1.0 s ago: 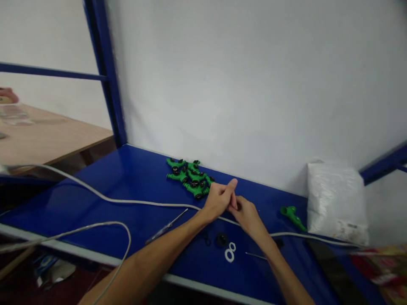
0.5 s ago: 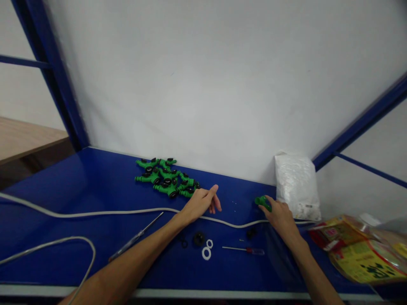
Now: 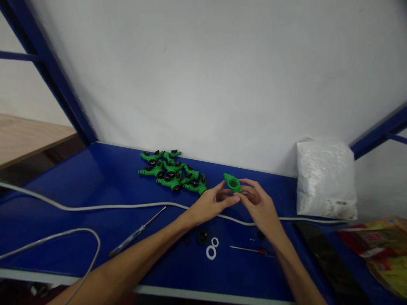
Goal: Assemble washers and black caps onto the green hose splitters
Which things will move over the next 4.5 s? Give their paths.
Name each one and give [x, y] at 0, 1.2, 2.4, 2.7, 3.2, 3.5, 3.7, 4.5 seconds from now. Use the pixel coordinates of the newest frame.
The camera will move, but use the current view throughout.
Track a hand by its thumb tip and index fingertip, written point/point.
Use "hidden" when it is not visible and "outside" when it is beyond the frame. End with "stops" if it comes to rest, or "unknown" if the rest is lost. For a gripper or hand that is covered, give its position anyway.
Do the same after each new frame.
green hose splitter: [233, 183] [216, 190] [226, 191] stops
black valve cap: [267, 233] [267, 233] [259, 215] [253, 204] [260, 203] [257, 202] [253, 196] [238, 198]
left hand: [240, 199]/[236, 186] [229, 180]/[227, 179] [238, 193]/[235, 189] [238, 192]/[235, 193] [237, 194]/[237, 194] [238, 195]/[237, 194] [238, 197]/[237, 194] [236, 200]/[234, 202]
right hand: [237, 193]/[240, 182] [276, 225]/[277, 223] [258, 220]/[259, 212] [253, 206]/[253, 195] [261, 203]/[256, 200] [260, 201]/[253, 201] [253, 198]/[253, 197] [243, 200]/[237, 197]

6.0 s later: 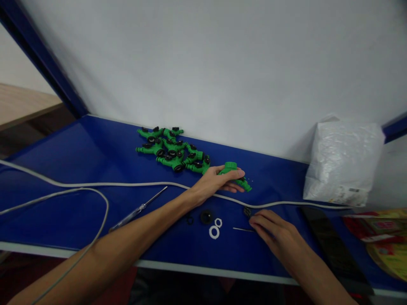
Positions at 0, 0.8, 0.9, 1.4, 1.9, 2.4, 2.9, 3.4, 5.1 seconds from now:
green hose splitter: [233, 173] [236, 182] [236, 181] [237, 182] [236, 180] [234, 179] [232, 180] [232, 182] [228, 182]
black valve cap: [242, 179] [245, 188] [245, 187] [243, 186] [242, 185] [241, 185] [239, 186] [238, 185] [234, 183]
red-handled screwdriver: [252, 230] [252, 230] [252, 230] [252, 230] [252, 230] [294, 224] [283, 202] [272, 194] [259, 182]
left hand: [246, 172]/[243, 172] [252, 178]/[244, 185] [252, 178]/[244, 186] [255, 185]/[247, 186] [249, 185]/[244, 180] [245, 174]/[241, 180] [243, 175]/[240, 183] [237, 167]/[235, 179] [230, 167]/[228, 184]
right hand: [254, 220]/[246, 226] [251, 186]/[253, 187] [249, 185]/[250, 185] [247, 187]/[249, 187] [274, 238]/[268, 224] [303, 245]/[291, 222] [301, 227]/[274, 203] [290, 209]/[263, 190] [270, 180]/[257, 181]

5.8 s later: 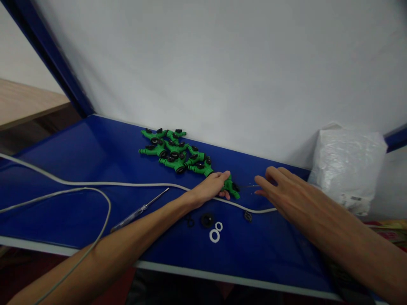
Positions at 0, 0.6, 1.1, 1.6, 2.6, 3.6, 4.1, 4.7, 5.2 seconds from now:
right hand: [273, 184]/[259, 187] [276, 187]/[259, 187] [281, 189]/[260, 189] [283, 192]/[254, 189] [266, 188]/[257, 185] [276, 191]/[250, 185] [259, 189]/[259, 187] [263, 188]/[263, 190] [252, 189]/[269, 194]

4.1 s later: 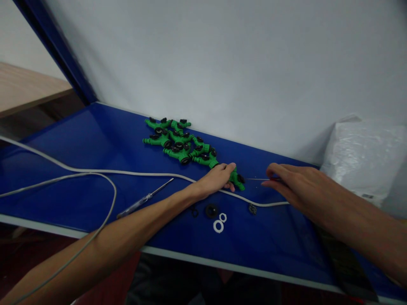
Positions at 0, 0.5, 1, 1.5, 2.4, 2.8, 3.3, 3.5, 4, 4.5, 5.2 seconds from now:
green hose splitter: [234, 176] [235, 177] [236, 178] [237, 179] [237, 177] [237, 177] [240, 176] [241, 175] [237, 174] [240, 176] [244, 174]
black valve cap: [241, 179] [242, 179] [242, 180] [243, 180] [244, 181] [245, 180] [250, 180] [250, 179] [247, 179] [250, 180] hidden
black valve cap: [252, 208] [252, 208] [252, 208] [252, 208] [252, 208] [253, 208] [260, 204] [258, 199] [252, 199] [246, 187] [240, 182]
red-handled screwdriver: [271, 180] [271, 181] [270, 189] [270, 196] [265, 222] [250, 220] stops
left hand: [236, 163]/[236, 175] [237, 163]/[236, 175] [239, 164]/[237, 176] [239, 164]/[238, 179] [245, 164]/[243, 176] [243, 164]/[244, 178] [246, 161]/[251, 178] [249, 160]/[251, 176] [238, 160]/[249, 168] [244, 160]/[253, 170] [247, 160]/[251, 168]
right hand: [267, 182]/[266, 180] [271, 182]/[271, 184] [260, 182]/[277, 188] [273, 195]/[286, 197] [265, 228]/[257, 223] [259, 214]/[258, 206] [258, 205]/[253, 197] [254, 199]/[253, 193] [245, 199]/[240, 189] [238, 188]/[244, 192] [244, 186]/[238, 189]

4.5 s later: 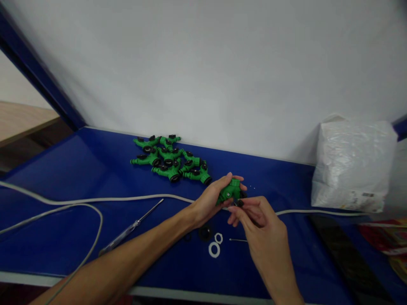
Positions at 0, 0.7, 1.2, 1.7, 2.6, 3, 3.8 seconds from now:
black valve cap: [238, 202] [232, 197] [233, 195] [226, 191] [226, 194] [226, 196] [229, 189]
red-handled screwdriver: [245, 241] [245, 241] [245, 241] [245, 241] [284, 228] [265, 213] [263, 195]
left hand: [233, 173]/[244, 181] [235, 174]/[243, 180] [235, 178]/[242, 178] [237, 184]/[240, 175] [234, 176]/[242, 180] [235, 178]/[244, 182] [235, 174]/[241, 179]
right hand: [230, 205]/[237, 208] [235, 203]/[230, 206] [226, 195]/[233, 205] [238, 210]/[235, 200] [304, 257]/[273, 235] [318, 246]/[268, 221] [280, 209]/[258, 199]

